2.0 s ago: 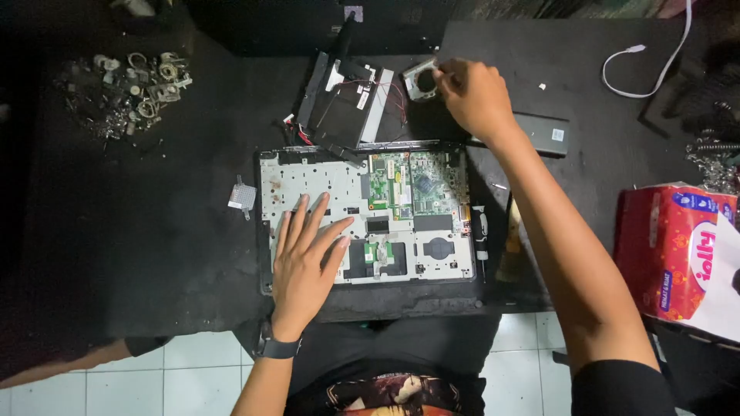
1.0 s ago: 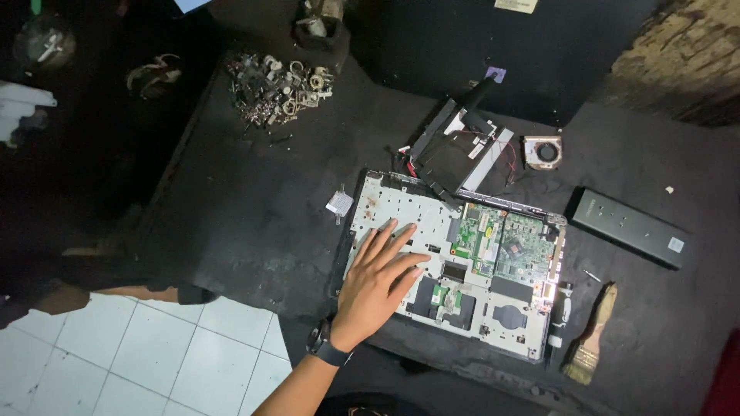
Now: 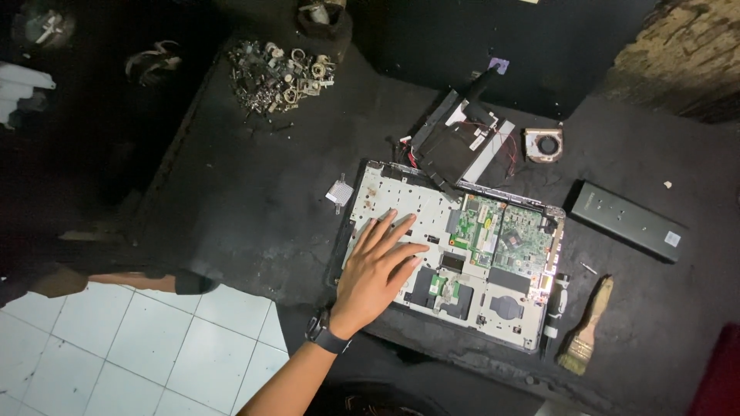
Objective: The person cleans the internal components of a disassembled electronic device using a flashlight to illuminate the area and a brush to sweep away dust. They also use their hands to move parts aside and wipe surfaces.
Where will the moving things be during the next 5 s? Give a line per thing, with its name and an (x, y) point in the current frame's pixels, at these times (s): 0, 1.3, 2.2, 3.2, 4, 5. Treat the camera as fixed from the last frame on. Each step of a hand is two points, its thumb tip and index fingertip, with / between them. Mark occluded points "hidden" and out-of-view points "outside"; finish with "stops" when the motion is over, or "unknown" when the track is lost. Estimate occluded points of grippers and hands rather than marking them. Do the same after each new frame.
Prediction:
wooden-handled paintbrush: (587, 326) (631, 304) (665, 276) stops
black and white screwdriver: (556, 306) (556, 306) (556, 306) (644, 273) (654, 255) (624, 215)

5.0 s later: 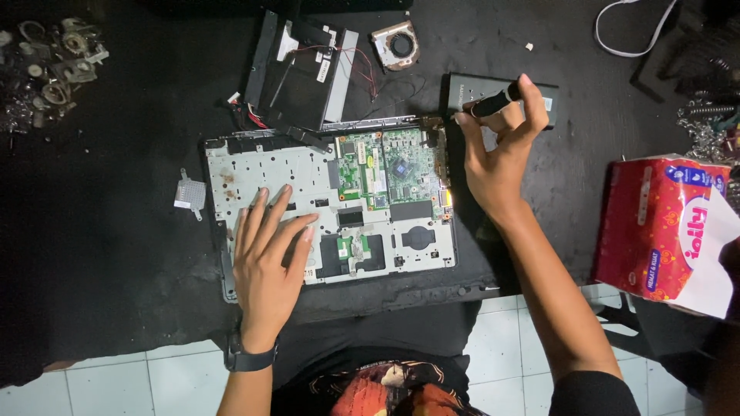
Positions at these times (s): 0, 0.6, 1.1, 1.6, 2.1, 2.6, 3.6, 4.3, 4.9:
black and white screwdriver: (489, 105) (493, 106) (494, 104) (473, 110) stops
left hand: (307, 233)/(317, 215) (311, 233)/(316, 218) (311, 233)/(316, 218) (303, 235)/(312, 218) (303, 235)/(312, 220) (306, 233)/(316, 218) (305, 234)/(314, 219) (309, 240)/(315, 220) (313, 208)/(302, 161)
right hand: (463, 115)/(523, 83) (468, 117)/(533, 85) (472, 113)/(536, 81) (458, 122)/(499, 94) (453, 122)/(496, 96) (447, 127)/(500, 95) (449, 129)/(498, 102) (456, 121)/(505, 98) (453, 118)/(503, 97)

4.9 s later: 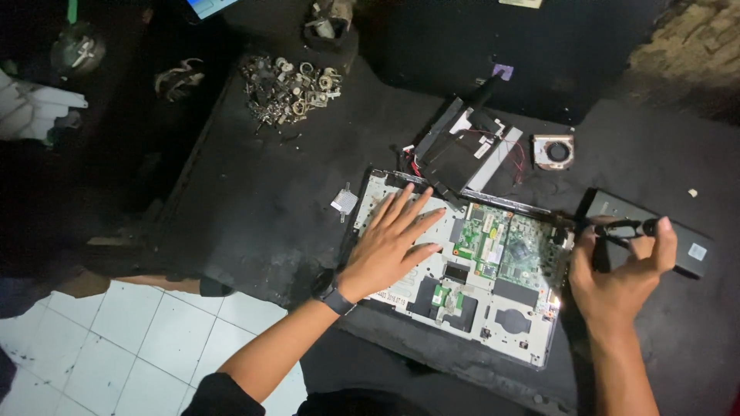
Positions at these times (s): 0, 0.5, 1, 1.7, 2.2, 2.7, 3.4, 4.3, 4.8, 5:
black and white screwdriver: (620, 230) (621, 227) (620, 229) (620, 228) (617, 229) (627, 228) (660, 239) (669, 250) outside outside
left hand: (437, 249)/(446, 210) (438, 248)/(445, 209) (438, 249)/(445, 210) (438, 248)/(445, 210) (438, 248)/(445, 211) (439, 248)/(446, 210) (443, 245)/(452, 219) (574, 238)/(580, 229) (610, 226)/(610, 220) (633, 218)/(632, 212)
right hand: (593, 227)/(659, 225) (593, 234)/(659, 224) (592, 234)/(660, 223) (587, 234)/(657, 224) (588, 236)/(654, 223) (594, 232)/(665, 220) (631, 232)/(716, 240) (634, 241)/outside (726, 253)/outside (721, 251)/outside

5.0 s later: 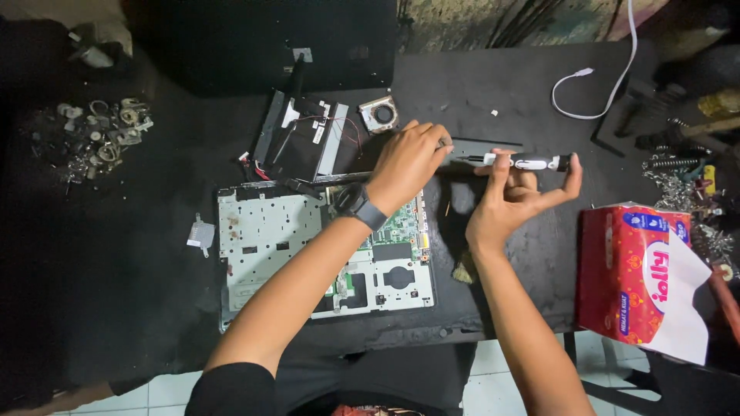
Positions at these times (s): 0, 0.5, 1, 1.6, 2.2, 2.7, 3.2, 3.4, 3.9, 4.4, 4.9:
black and white screwdriver: (526, 162) (521, 160) (488, 172) (376, 222) (369, 221) (375, 220) (359, 238) (363, 237) (364, 239) stops
left hand: (448, 152)/(446, 147) (441, 154)/(442, 150) (332, 236)/(339, 210) (333, 255)/(339, 221) (332, 256)/(342, 223) (335, 253)/(341, 226) (333, 268)/(345, 236) (333, 268)/(343, 242) stops
right hand: (506, 155)/(578, 164) (499, 156)/(574, 163) (464, 169)/(530, 168) (373, 231)/(387, 200) (369, 230)/(379, 198) (370, 236)/(382, 202) (358, 253)/(359, 226) (360, 251)/(365, 223) (361, 247)/(367, 224) (359, 247)/(367, 222) (355, 252)/(361, 226)

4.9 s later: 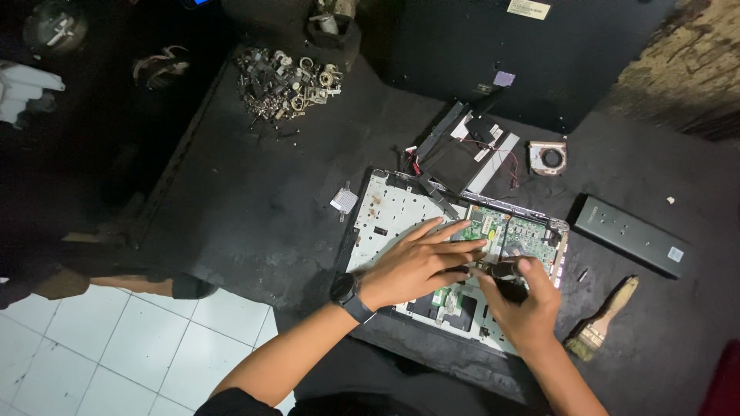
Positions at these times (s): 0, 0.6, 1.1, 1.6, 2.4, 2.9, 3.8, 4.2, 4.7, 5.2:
black and white screwdriver: (501, 269) (507, 270) (508, 268) (502, 274) (513, 265) (533, 277) (516, 274) (523, 271) (532, 273) (616, 282)
left hand: (466, 280)/(478, 262) (466, 281)/(483, 259) (469, 280)/(483, 258) (476, 278)/(477, 264) (476, 276)/(486, 258) (470, 275)/(472, 267) (623, 210)/(624, 205) (625, 218)/(628, 212) (540, 211)/(545, 204) (471, 273)/(463, 228)
right hand: (481, 276)/(523, 258) (487, 273)/(525, 261) (487, 276)/(532, 256) (485, 275)/(522, 257) (488, 269)/(543, 252) (507, 264)/(579, 257) (489, 277)/(534, 260) (497, 275)/(543, 268) (504, 269)/(557, 257) (573, 294)/(573, 267)

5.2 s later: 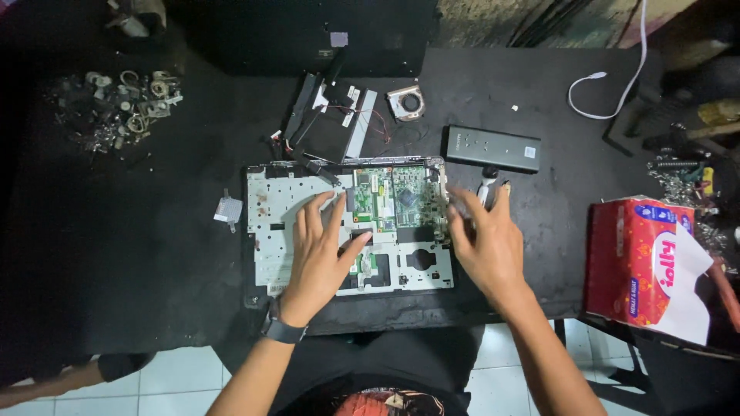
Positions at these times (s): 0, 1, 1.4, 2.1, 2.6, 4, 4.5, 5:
black and white screwdriver: (484, 194) (387, 137) (383, 140) (373, 152) (371, 154) (374, 150) stops
right hand: (457, 217)/(450, 194) (379, 154)/(403, 119) (373, 155)/(396, 117) (360, 170)/(375, 133) (359, 167)/(375, 128) (355, 168)/(376, 128) (357, 168)/(379, 127) (364, 166)/(382, 126)

